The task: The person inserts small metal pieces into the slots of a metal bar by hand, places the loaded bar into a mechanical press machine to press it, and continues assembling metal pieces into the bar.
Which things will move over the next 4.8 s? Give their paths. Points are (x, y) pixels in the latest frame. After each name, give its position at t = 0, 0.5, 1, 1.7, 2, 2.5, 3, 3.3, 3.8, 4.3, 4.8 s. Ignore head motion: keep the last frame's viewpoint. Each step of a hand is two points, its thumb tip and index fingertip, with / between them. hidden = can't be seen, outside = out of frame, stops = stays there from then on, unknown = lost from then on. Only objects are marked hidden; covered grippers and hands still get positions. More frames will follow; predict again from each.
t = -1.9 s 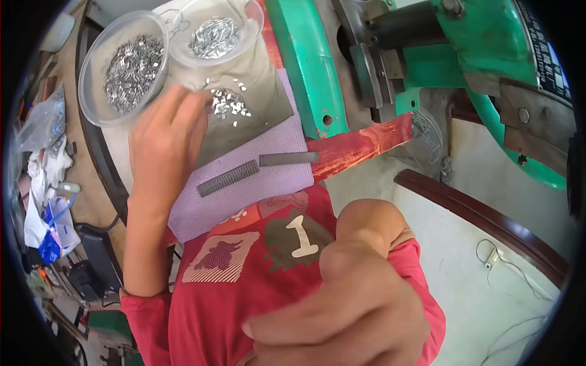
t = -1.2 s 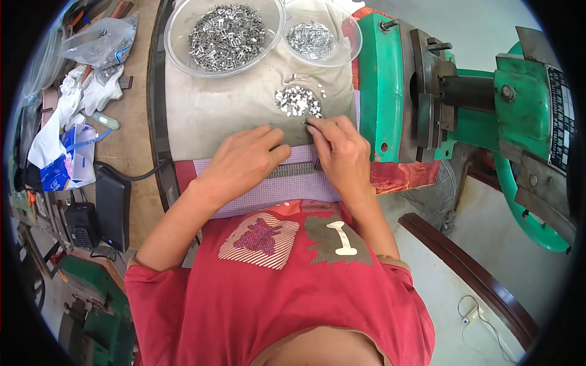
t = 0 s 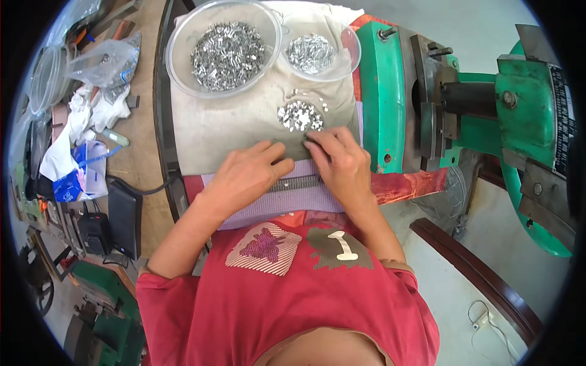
slotted dark metal bar: (288, 184) (288, 184) (288, 184) (288, 184) (291, 181) (304, 175) stops
plain flat gray metal bar: (353, 182) (353, 182) (353, 182) (343, 176) (364, 176) (376, 176) hidden hidden hidden hidden hidden
small shiny metal piece: (282, 187) (282, 187) (282, 187) (282, 187) (288, 182) (308, 175) stops
left hand: (276, 174)/(279, 169) (280, 170)/(278, 164) (282, 153)/(279, 145) (266, 178)/(264, 157) (268, 196)/(268, 179) (282, 189)/(282, 172) (286, 137)/(287, 126) (276, 146)/(278, 139) (253, 152)/(254, 141) (260, 156)/(260, 144) (246, 154)/(250, 144)
right hand: (310, 144)/(312, 136) (311, 139)/(314, 132) (299, 189)/(299, 181) (329, 188)/(333, 170) (359, 185)/(362, 173) (319, 185)/(320, 176) (318, 174)/(317, 162) (308, 141)/(300, 123) (302, 139)/(302, 129) (297, 140)/(301, 133) (298, 139)/(294, 130)

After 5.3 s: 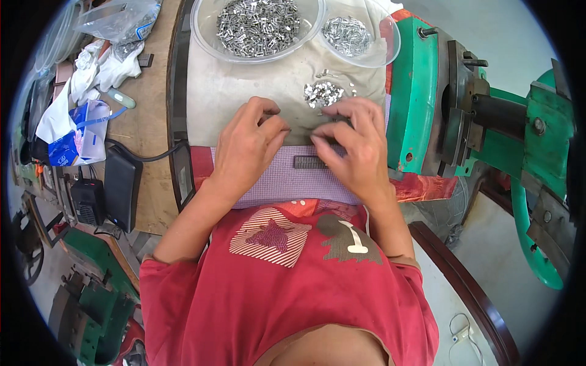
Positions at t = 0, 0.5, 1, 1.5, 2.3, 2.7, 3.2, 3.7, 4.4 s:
left hand: (279, 135)/(280, 127) (275, 142)/(272, 135) (292, 170)/(289, 163) (296, 173)/(296, 161) (293, 174)/(293, 160) (306, 174)/(304, 161) (311, 174)/(307, 154) (326, 165)/(320, 146) (344, 139)/(342, 118)
right hand: (320, 141)/(323, 134) (338, 144)/(340, 136) (333, 129)/(335, 121) (323, 163)/(329, 157) (324, 121)/(330, 112) (332, 149)/(333, 139) (334, 132)/(333, 122) (335, 106)/(338, 102) (348, 98)/(350, 93)

